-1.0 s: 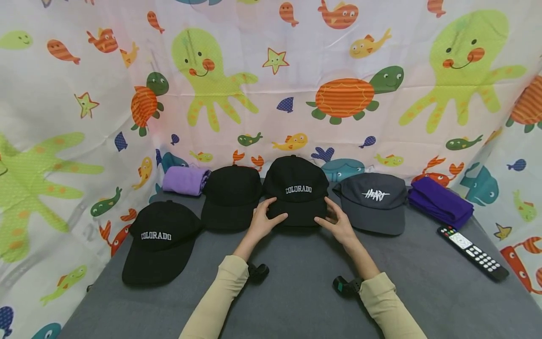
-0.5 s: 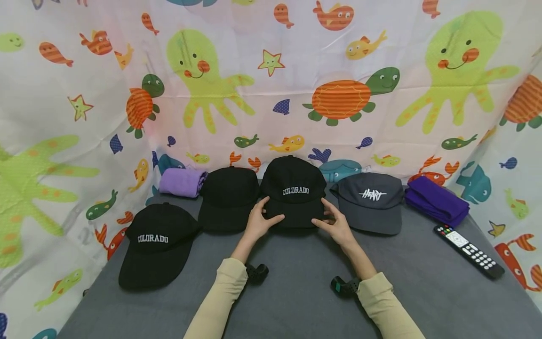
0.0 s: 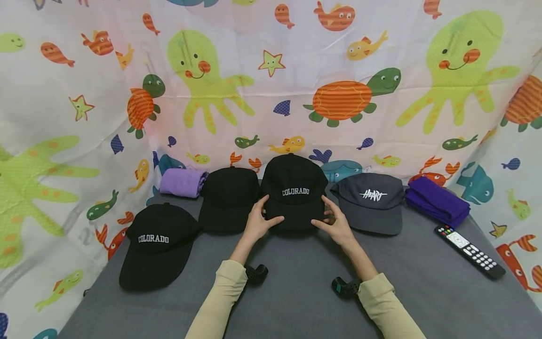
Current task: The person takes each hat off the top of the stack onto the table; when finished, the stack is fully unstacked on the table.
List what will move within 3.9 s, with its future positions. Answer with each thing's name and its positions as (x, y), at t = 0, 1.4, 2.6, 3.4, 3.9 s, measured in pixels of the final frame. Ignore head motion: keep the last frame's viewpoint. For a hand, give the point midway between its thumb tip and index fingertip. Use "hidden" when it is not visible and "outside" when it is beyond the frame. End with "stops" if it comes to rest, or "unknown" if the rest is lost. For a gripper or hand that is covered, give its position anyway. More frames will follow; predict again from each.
black COLORADO cap: (294, 190) (297, 205) (304, 207) (327, 216) (351, 232)
left hand: (278, 205) (269, 198) (272, 202) (293, 207) (314, 218)
right hand: (319, 207) (334, 196) (340, 201) (366, 208) (391, 223)

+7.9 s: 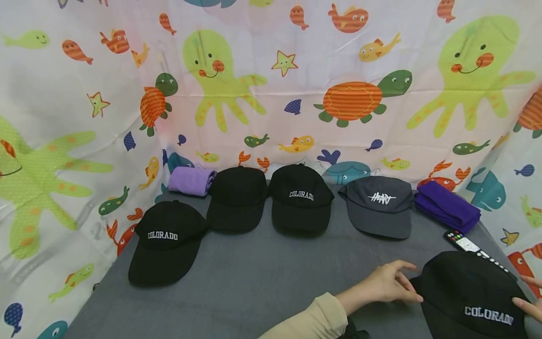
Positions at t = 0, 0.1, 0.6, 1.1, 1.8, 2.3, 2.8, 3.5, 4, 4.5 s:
left hand: (418, 280) (415, 278) (391, 264) (363, 246) (320, 226) (293, 217) (285, 208) (281, 195) stops
right hand: (515, 278) (513, 276) (468, 258) (430, 249) (370, 239) (343, 232) (330, 221) (329, 200) stops

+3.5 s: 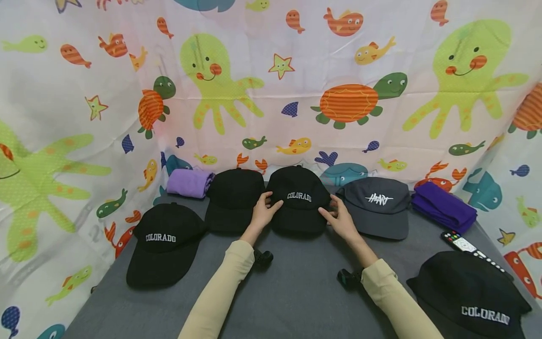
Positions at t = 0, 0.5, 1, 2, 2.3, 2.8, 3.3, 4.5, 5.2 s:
black COLORADO cap: (298, 200) (299, 199) (301, 202) (305, 210) (305, 212) (301, 220) (296, 229) (269, 258) (250, 272)
left hand: (279, 196) (279, 193) (279, 193) (281, 200) (282, 205) (278, 212) (271, 220) (241, 243) (225, 261)
right hand: (326, 201) (326, 201) (329, 199) (334, 205) (334, 206) (331, 213) (325, 222) (301, 249) (285, 263)

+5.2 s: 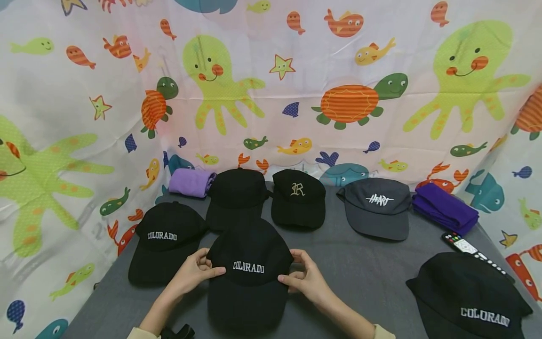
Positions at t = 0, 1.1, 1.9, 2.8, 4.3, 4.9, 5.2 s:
black COLORADO cap: (249, 270) (239, 270) (238, 261) stops
left hand: (225, 260) (214, 253) (213, 245) (242, 218) (294, 193) (288, 196) (288, 196)
right hand: (284, 263) (276, 257) (279, 242) (300, 225) (322, 199) stops

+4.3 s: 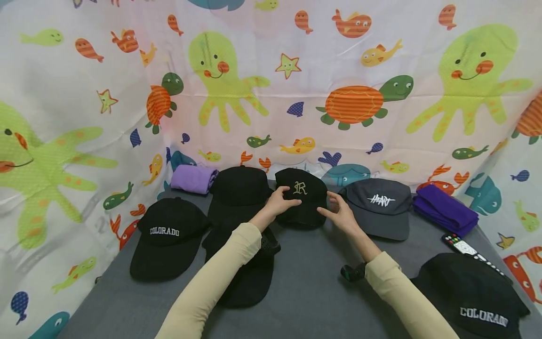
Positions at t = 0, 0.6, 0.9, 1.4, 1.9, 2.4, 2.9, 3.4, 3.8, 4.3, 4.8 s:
black cap with gold R: (301, 197) (301, 196) (301, 196) (305, 198) (308, 198) (313, 201) (318, 207) (322, 217) (327, 229) (335, 246) (341, 264)
left hand: (296, 193) (289, 195) (290, 195) (291, 195) (294, 193) (296, 195) (298, 199) (300, 209) (302, 220) (307, 236) (311, 253)
right hand: (324, 199) (324, 199) (324, 199) (328, 197) (333, 196) (339, 199) (345, 203) (352, 214) (359, 225) (370, 241) (376, 260)

